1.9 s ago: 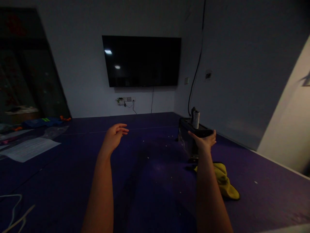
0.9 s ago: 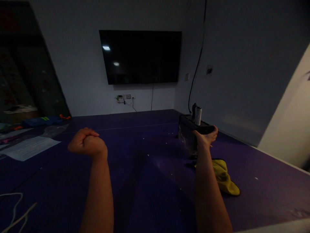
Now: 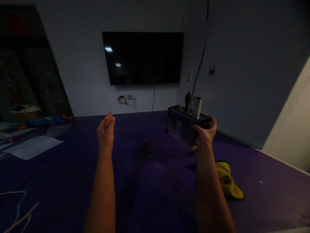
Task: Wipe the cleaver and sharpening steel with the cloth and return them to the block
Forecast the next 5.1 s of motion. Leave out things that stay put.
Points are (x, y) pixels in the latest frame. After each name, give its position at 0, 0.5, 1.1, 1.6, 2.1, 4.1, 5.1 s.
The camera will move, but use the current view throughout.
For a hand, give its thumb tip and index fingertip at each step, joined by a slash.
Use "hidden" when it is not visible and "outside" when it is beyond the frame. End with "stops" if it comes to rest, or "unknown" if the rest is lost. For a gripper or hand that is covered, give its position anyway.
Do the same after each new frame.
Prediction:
black and steel knife block: (186, 127) (154, 128) (139, 137) (133, 132) (108, 135) (112, 139) (114, 140)
steel cleaver: (197, 110) (173, 108) (156, 116) (151, 109) (115, 110) (120, 116) (119, 116)
yellow cloth: (226, 179) (226, 179) (226, 179) (226, 179) (226, 179) (198, 170) (153, 166)
left hand: (114, 118)/(112, 113) (134, 127)/(127, 118) (118, 122)/(120, 119) (114, 123)/(110, 118) (95, 131)/(83, 132) (104, 131)/(88, 131) (116, 120)/(113, 120)
right hand: (194, 124)/(211, 116) (170, 126)/(175, 112) (157, 133)/(157, 117) (163, 130)/(166, 112) (185, 122)/(181, 110) (192, 155)/(194, 153) (153, 136)/(150, 140)

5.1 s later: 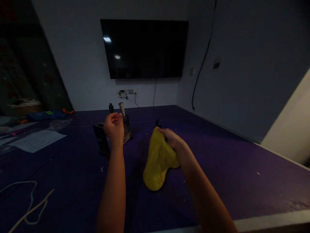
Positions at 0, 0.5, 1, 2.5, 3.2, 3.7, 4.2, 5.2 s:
steel cleaver: (123, 111) (123, 111) hidden (166, 140) (147, 143) (148, 142) (145, 143) (153, 143)
yellow cloth: (159, 159) (156, 165) (155, 166) (157, 159) (165, 155) (157, 153) (156, 154) (163, 155)
left hand: (120, 114)/(117, 114) (114, 117)/(113, 117) unknown
right hand: (157, 130)/(153, 134) (165, 144)/(158, 148) (162, 147)/(157, 150) (167, 143)/(167, 143) (167, 149)/(165, 140) (160, 163)/(148, 154) (158, 165)/(146, 157) (160, 152)/(155, 146)

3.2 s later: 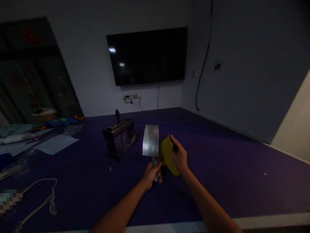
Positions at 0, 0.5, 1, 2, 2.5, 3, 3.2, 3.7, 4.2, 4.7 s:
steel cleaver: (151, 144) (152, 143) (149, 144) (156, 144) (151, 143) (158, 145) (161, 146) (164, 149) (160, 146) (159, 143)
yellow cloth: (169, 155) (161, 154) (160, 155) (167, 156) (161, 152) (168, 155) (172, 156) (179, 155) (170, 150) (165, 152)
left hand: (162, 163)/(160, 167) (163, 167)/(161, 170) (157, 162)/(158, 169) (165, 169)/(161, 170) (162, 165)/(160, 169) (165, 170)/(162, 171) (167, 172)/(162, 172) (168, 174)/(163, 175) (167, 170)/(162, 172) (166, 169)/(162, 176)
right hand: (170, 150)/(168, 141) (164, 163)/(152, 155) (162, 165)/(150, 157) (163, 153)/(159, 147) (161, 160)/(152, 157) (169, 154)/(159, 149) (173, 151)/(164, 145) (182, 148)/(174, 138) (170, 154)/(160, 148) (163, 160)/(153, 159)

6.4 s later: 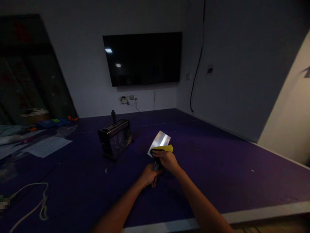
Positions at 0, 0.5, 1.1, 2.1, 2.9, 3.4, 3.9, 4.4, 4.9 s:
steel cleaver: (158, 144) (165, 153) (160, 144) (162, 153) (153, 145) (154, 142) (151, 144) (150, 146) (148, 146)
yellow cloth: (163, 151) (178, 154) (167, 150) (172, 146) (180, 152) (179, 157) (177, 159) (167, 149) (166, 149)
left hand: (163, 171)/(159, 175) (165, 178)/(161, 177) (164, 172)/(159, 176) (165, 177)/(161, 176) (156, 163)/(156, 169) (153, 160)/(147, 159) (154, 162)/(148, 160) (153, 162)/(149, 165) (152, 161)/(148, 164)
right hand: (161, 157)/(151, 155) (178, 147)/(171, 139) (163, 157)/(152, 152) (169, 151)/(160, 143) (176, 148)/(169, 142) (178, 147)/(172, 141) (177, 146)/(172, 140) (162, 156)/(152, 151) (161, 157)/(151, 153)

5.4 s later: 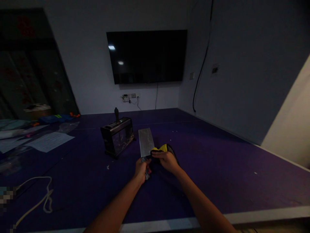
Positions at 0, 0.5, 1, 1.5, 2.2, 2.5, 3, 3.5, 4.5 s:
steel cleaver: (146, 144) (153, 146) (161, 151) (160, 150) (154, 146) (154, 145) (157, 148) (162, 152) (156, 144)
yellow cloth: (164, 150) (163, 151) (176, 158) (175, 158) (162, 150) (160, 153) (168, 159) (175, 157) (161, 153)
left hand: (152, 158)/(148, 161) (155, 162)/(151, 163) (158, 169)/(154, 167) (156, 169)/(154, 167) (153, 165)/(152, 164) (152, 165)/(151, 164) (155, 167)/(153, 166) (156, 170)/(154, 167) (153, 166)/(152, 166)
right hand: (161, 159)/(150, 157) (166, 153)/(157, 150) (177, 147)/(170, 141) (174, 149)/(167, 142) (163, 158)/(153, 155) (160, 162)/(149, 160) (167, 154)/(158, 149) (175, 149)/(168, 139) (159, 164)/(146, 160)

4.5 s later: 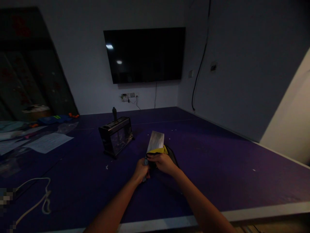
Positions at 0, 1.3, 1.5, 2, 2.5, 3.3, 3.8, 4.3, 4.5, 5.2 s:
steel cleaver: (155, 144) (161, 154) (163, 157) (161, 152) (158, 149) (146, 145) (135, 124) (117, 115) (110, 112) (110, 117)
yellow cloth: (160, 152) (170, 154) (174, 152) (174, 155) (171, 155) (158, 150) (166, 158) (164, 155) stops
left hand: (152, 165)/(151, 166) (154, 171)/(154, 168) (154, 172)/(154, 169) (153, 172)/(153, 168) (153, 170)/(152, 167) (148, 162)/(146, 162) (132, 143)/(130, 143) unknown
right hand: (158, 163)/(145, 160) (167, 150)/(159, 143) (172, 148)/(164, 139) (174, 146)/(167, 137) (172, 149)/(164, 140) (160, 156)/(150, 154) (167, 152)/(160, 152) (164, 153)/(158, 154) stops

